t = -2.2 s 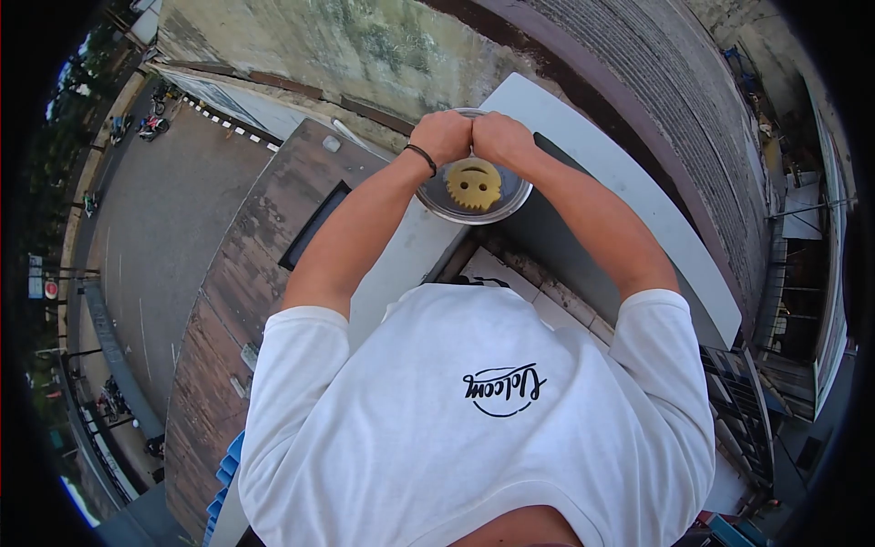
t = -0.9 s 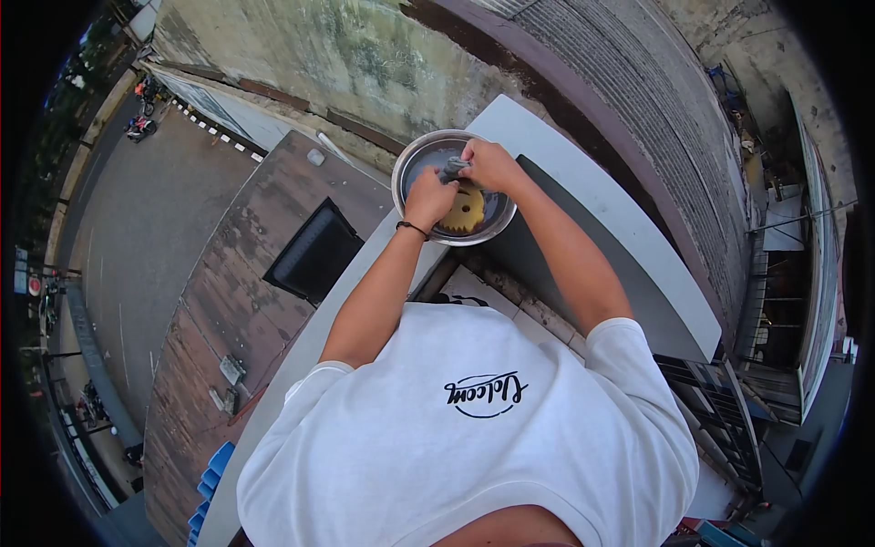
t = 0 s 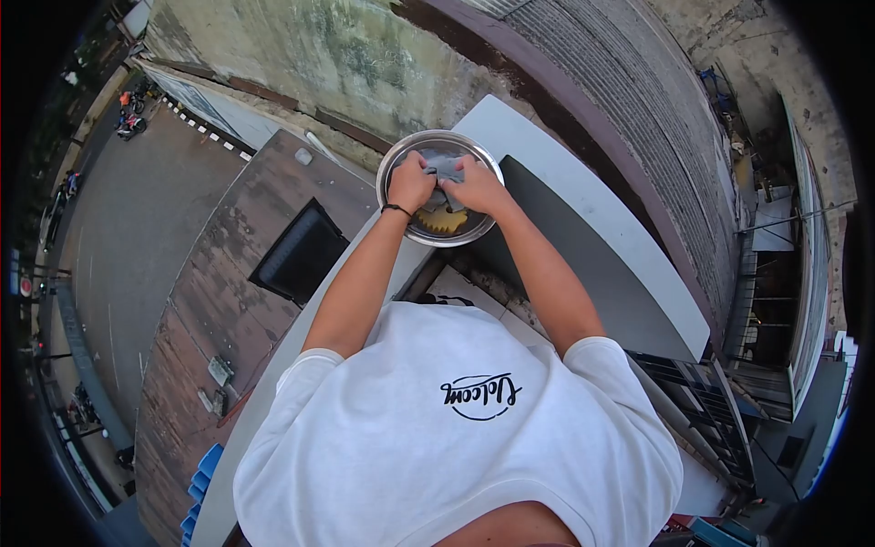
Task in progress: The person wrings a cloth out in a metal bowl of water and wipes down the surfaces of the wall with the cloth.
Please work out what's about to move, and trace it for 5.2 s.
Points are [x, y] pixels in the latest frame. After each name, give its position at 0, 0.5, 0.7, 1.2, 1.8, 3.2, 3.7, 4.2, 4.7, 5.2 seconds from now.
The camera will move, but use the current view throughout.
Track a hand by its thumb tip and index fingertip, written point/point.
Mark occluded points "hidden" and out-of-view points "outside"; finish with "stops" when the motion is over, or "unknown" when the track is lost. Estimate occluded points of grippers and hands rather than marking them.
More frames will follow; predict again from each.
grey cloth: [442, 178] [443, 178] [445, 170] [449, 156] [460, 168] hidden [474, 144] [617, 297] [584, 326] [538, 288]
left hand: [432, 177]/[421, 166] [431, 176]/[424, 175] [433, 170]/[419, 170] [457, 176]/[456, 155] [446, 154]/[448, 137] [434, 153]/[442, 136] [458, 134]/[455, 139] [601, 282]/[623, 247] [555, 326]/[555, 322] [523, 292]/[517, 288]
right hand: [451, 181]/[461, 175] [452, 182]/[456, 181] [460, 165]/[463, 166] [456, 147]/[456, 150] [447, 168]/[447, 165] [466, 159]/[460, 149] [468, 149]/[480, 138] [618, 304]/[595, 254] [593, 327]/[592, 320] [559, 282]/[555, 277]

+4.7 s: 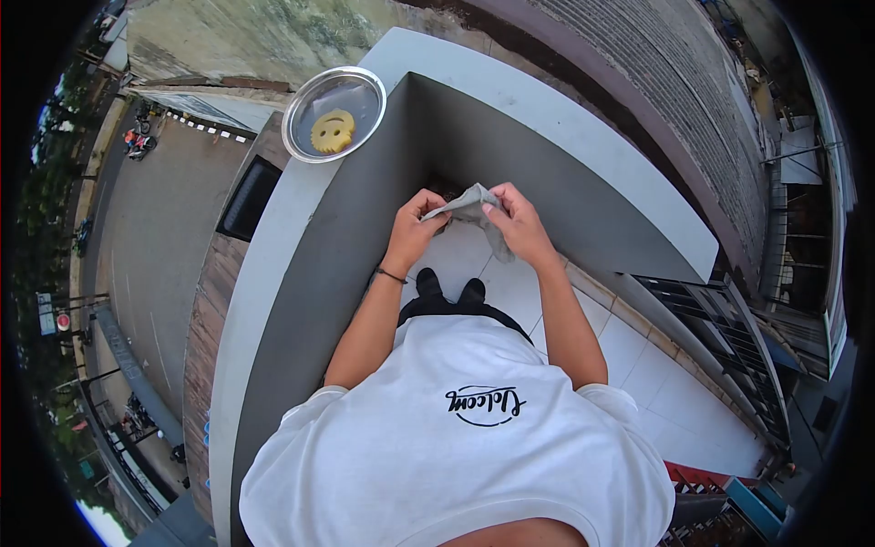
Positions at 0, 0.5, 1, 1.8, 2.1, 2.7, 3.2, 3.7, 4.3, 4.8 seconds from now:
grey cloth: [473, 209] [423, 180] [418, 178] [387, 130] [381, 134] [374, 167] [360, 172] [356, 175] [344, 193] [370, 157]
left hand: [447, 216]/[444, 211] [405, 185]/[398, 182] [396, 182]/[394, 182] [336, 211]/[333, 208] [283, 209]/[270, 218] [277, 209]/[260, 220] [277, 208]/[262, 220] [277, 208]/[261, 220] [268, 222]/[255, 226] [266, 222]/[262, 225]
right hand: [481, 208]/[485, 203] [454, 171]/[449, 167] [442, 151]/[439, 147] [377, 136]/[395, 107] [375, 143]/[385, 116] [367, 176]/[367, 151] [350, 181]/[352, 153] [346, 182]/[346, 162] [332, 200]/[331, 180] [358, 163]/[369, 139]

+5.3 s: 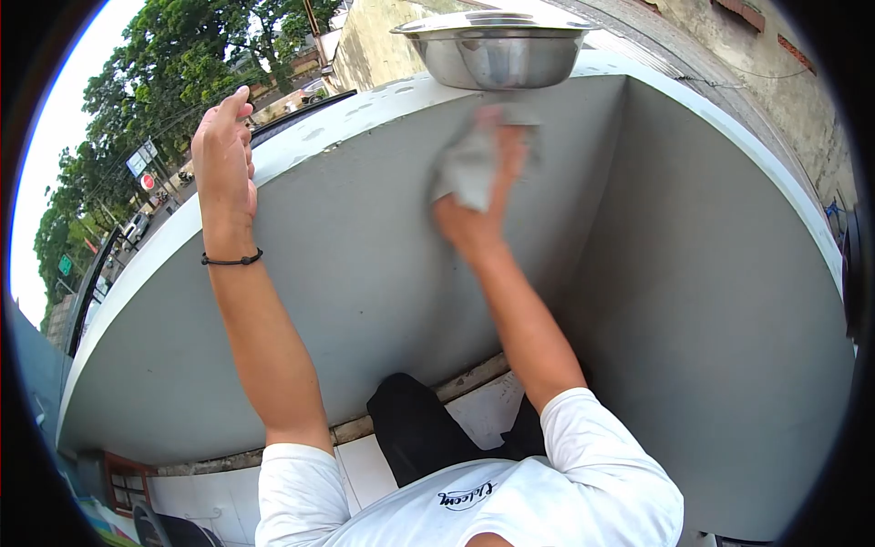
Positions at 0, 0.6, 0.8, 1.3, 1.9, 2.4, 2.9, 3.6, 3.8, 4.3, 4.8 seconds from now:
grey cloth: [474, 164] [509, 163] [447, 217] [541, 268] [562, 255] [557, 269] [431, 265] [475, 275] [553, 221] [457, 280] [349, 276]
left hand: [240, 88]/[247, 109] [249, 79]/[252, 100] [281, 94]/[263, 116] [289, 92]/[266, 109] [275, 102]/[263, 96] [226, 131]/[228, 119] [248, 121]/[236, 136] [259, 118]/[265, 112] [150, 158]/[143, 155] [196, 170]/[186, 165] [202, 167]/[184, 178]
right hand: [446, 165]/[472, 112] [480, 170]/[510, 123] [433, 253]/[429, 207] [526, 265]/[555, 240] [546, 251]/[573, 224] [546, 253]/[574, 227] [411, 283]/[413, 247] [449, 300]/[451, 271] [531, 219]/[569, 195] [439, 295]/[441, 265] [345, 311]/[332, 276]

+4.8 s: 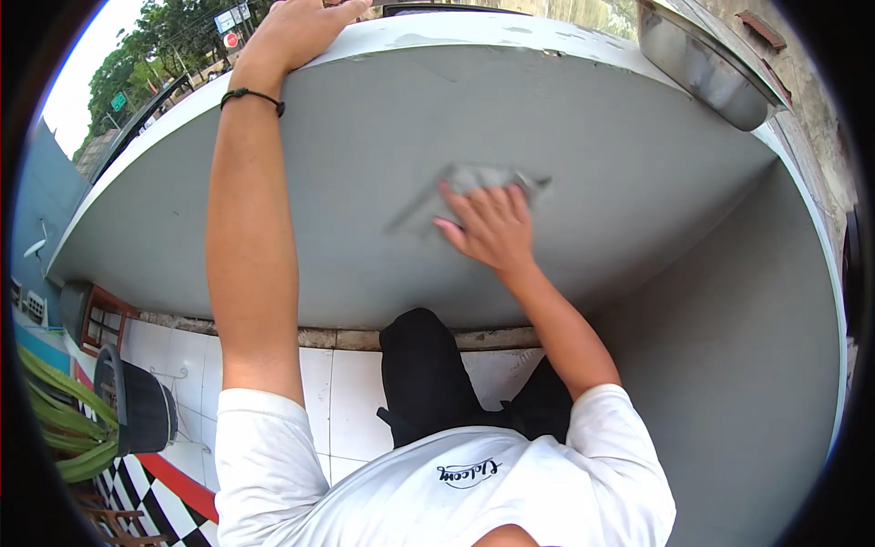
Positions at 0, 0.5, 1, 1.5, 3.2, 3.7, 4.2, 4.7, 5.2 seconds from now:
grey cloth: [468, 187] [397, 104] [376, 45] [516, 71] hidden hidden [549, 195] [589, 245] [553, 282]
left hand: [361, 2]/[325, 9] outside outside/[320, 14] outside/[313, 12] unknown
right hand: [442, 221]/[451, 180] [373, 150]/[373, 90] [343, 79]/[361, 55] [487, 31]/[493, 36] unknown

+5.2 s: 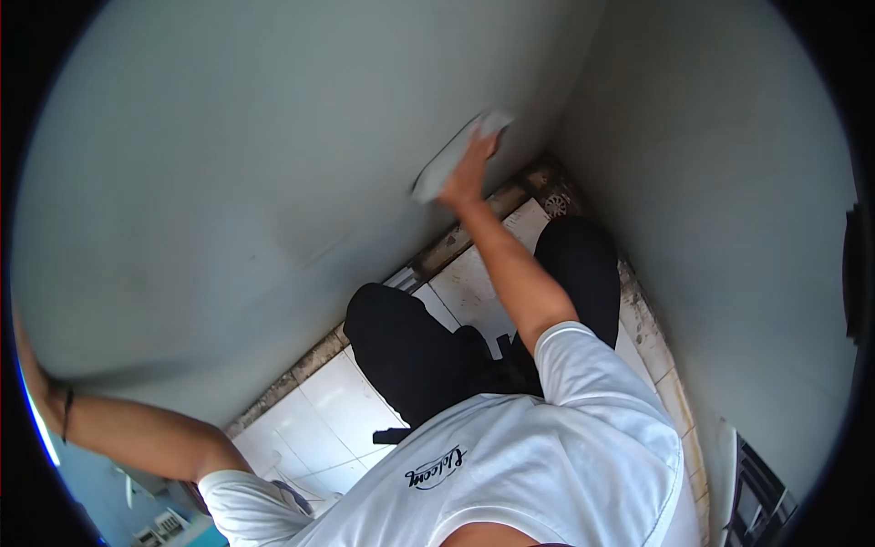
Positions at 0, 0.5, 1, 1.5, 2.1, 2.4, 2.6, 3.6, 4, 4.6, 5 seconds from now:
grey cloth: [454, 160] [520, 108] [552, 131] [551, 109] [547, 82] [542, 120] [551, 27] outside outside hidden hidden
right hand: [418, 164]/[458, 123] [484, 104]/[533, 91] [556, 120]/[540, 115] [541, 99]/[543, 94] [510, 84]/[532, 66] [545, 109]/[538, 104] [523, 22]/[555, 4] unknown

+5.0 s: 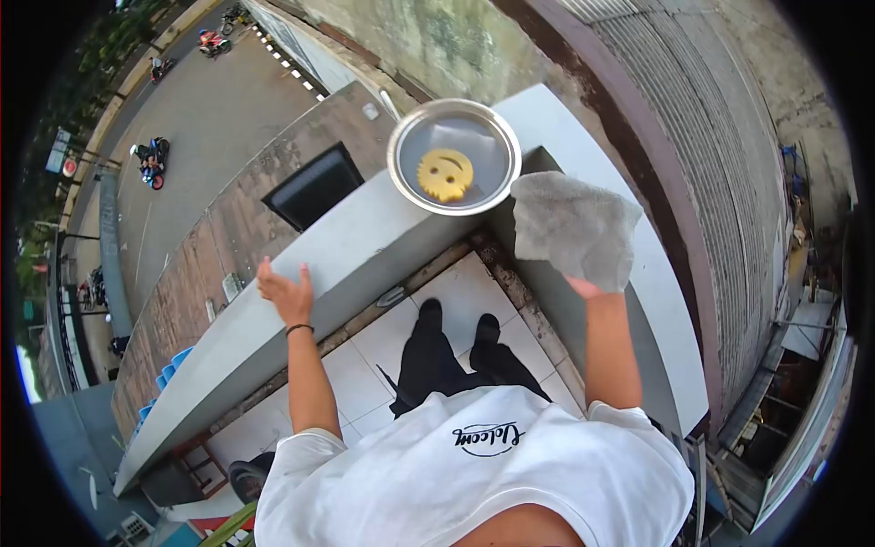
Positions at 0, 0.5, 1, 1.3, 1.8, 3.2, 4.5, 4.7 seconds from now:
grey cloth: [576, 228] [444, 151] [447, 142] [449, 152] [439, 137] [449, 158] [436, 142] [446, 141]
left hand: [302, 267]/[265, 258] [300, 266]/[269, 248] [444, 165]/[434, 150] [430, 157]/[429, 161] [406, 119]/[406, 122] [440, 153]/[442, 153] [439, 102]/[443, 111] [442, 118]/[443, 113]
right hand: [611, 213]/[569, 192] [446, 177]/[451, 142] [471, 148]/[457, 138] [470, 147]/[464, 145] [490, 108]/[478, 100] [458, 159]/[457, 157] [445, 121]/[454, 109] [453, 134]/[462, 113]

